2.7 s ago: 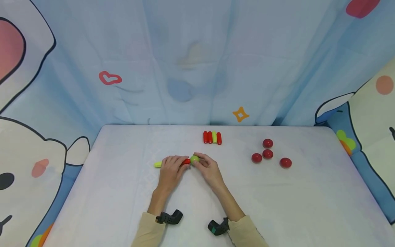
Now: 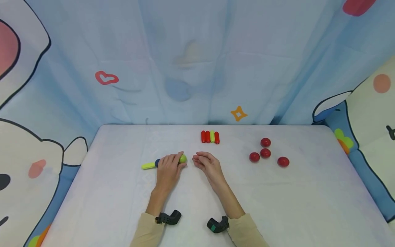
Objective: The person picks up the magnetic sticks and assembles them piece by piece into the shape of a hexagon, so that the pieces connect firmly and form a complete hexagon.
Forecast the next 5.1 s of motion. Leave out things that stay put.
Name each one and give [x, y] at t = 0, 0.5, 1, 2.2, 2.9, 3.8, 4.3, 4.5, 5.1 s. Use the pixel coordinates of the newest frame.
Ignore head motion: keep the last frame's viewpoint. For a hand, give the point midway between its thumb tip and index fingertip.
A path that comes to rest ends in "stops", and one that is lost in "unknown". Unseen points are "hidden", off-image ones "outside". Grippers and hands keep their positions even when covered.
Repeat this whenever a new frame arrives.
yellow-green magnetic stick: [212, 137] [212, 137] [212, 136] [212, 149] [199, 150] [192, 154] [191, 153] [192, 153] [189, 155]
right hand: [209, 154] [217, 141] [219, 134] [222, 149] [208, 149] [203, 152] stops

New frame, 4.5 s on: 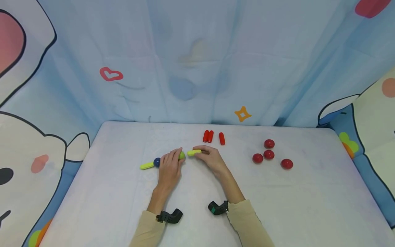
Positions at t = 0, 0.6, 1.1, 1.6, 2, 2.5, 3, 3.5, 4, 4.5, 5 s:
chain of magnetic sticks and balls: [164, 161] [163, 161] [159, 161] [157, 162] [157, 161] [153, 163] stops
yellow-green magnetic stick: [194, 152] [192, 154] [188, 154] [185, 157] [185, 157] [179, 156] stops
red magnetic ball: [269, 155] [269, 155] [269, 155] [269, 155] [269, 155] [269, 155] [269, 155] [269, 155] [269, 155] [269, 155] [267, 147]
right hand: [205, 151] [203, 152] [203, 151] [212, 146] [223, 141] [228, 140] [234, 139] [241, 140] [277, 140] [273, 152] [272, 144]

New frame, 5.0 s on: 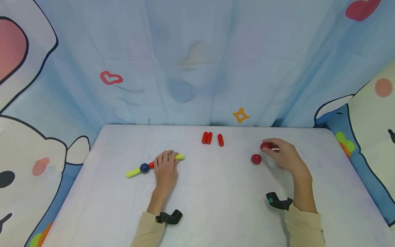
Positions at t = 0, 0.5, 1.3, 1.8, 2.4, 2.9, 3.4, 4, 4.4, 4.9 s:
chain of magnetic sticks and balls: [152, 165] [153, 165] [160, 163] [162, 165] stops
yellow-green magnetic stick: [178, 157] [179, 157] [187, 160] [190, 161] stops
red magnetic ball: [265, 147] [245, 137] [220, 148] [208, 158] [204, 162] stops
left hand: [190, 156] [190, 156] [197, 157] [201, 159] [202, 160] [203, 161] [201, 159] [203, 162] stops
right hand: [270, 145] [257, 133] [230, 143] [217, 155] [214, 159] stops

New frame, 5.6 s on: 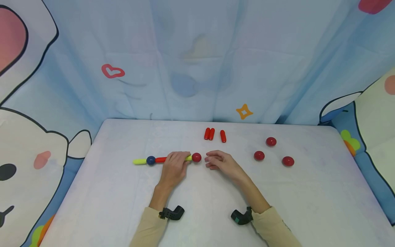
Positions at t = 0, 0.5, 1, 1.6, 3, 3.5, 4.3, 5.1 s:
chain of magnetic sticks and balls: [161, 160] [158, 161] [157, 161] [156, 161] [151, 164] stops
red magnetic ball: [196, 158] [192, 155] [192, 157] [189, 156] [184, 154] stops
red magnetic stick: [223, 137] [223, 137] [223, 137] [223, 137] [223, 136] [224, 137] [214, 137] [200, 146]
right hand: [217, 156] [221, 153] [226, 150] [231, 147] [234, 136] [234, 137] [224, 136] [211, 144]

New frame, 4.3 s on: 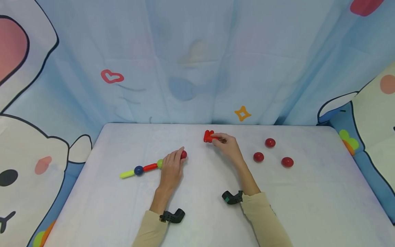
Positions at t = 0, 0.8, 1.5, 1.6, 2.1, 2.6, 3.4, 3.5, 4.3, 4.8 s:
chain of magnetic sticks and balls: [151, 167] [150, 167] [150, 167] [150, 167] [150, 167] [146, 170] [142, 171] stops
red magnetic ball: [183, 155] [183, 155] [183, 154] [183, 154] [182, 154] [177, 155] [174, 157] [174, 156] hidden hidden
red magnetic stick: [213, 139] [199, 148] [196, 152] [195, 152] [192, 154] [188, 154] [186, 157] stops
right hand: [223, 137] [211, 146] [207, 149] [205, 150] [203, 151] [224, 138] [232, 136] [232, 136] [228, 137] [262, 144]

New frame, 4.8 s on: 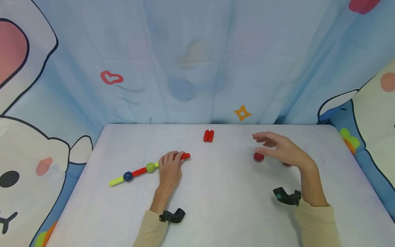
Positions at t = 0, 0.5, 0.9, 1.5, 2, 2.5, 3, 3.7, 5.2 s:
chain of magnetic sticks and balls: [140, 172] [140, 172] [140, 172] [140, 172] [140, 172] [144, 169] [147, 168] [150, 167] [135, 173]
yellow-green magnetic stick: [158, 165] [158, 165] [158, 165] [158, 165] [158, 165] [162, 164] [165, 164] [168, 165] [155, 165]
red magnetic stick: [185, 156] [185, 157] [185, 156] [185, 156] [185, 157] [190, 159] [194, 162] [197, 163] [180, 156]
red magnetic ball: [259, 157] [259, 157] [259, 157] [259, 156] [252, 153] [230, 151] [218, 159] [208, 164] [189, 152]
left hand: [195, 155] [195, 155] [195, 155] [195, 156] [195, 155] [200, 157] [204, 159] [207, 162] [193, 154]
right hand: [261, 144] [264, 149] [264, 152] [264, 155] [260, 152] [240, 151] [227, 158] [217, 163] [226, 145]

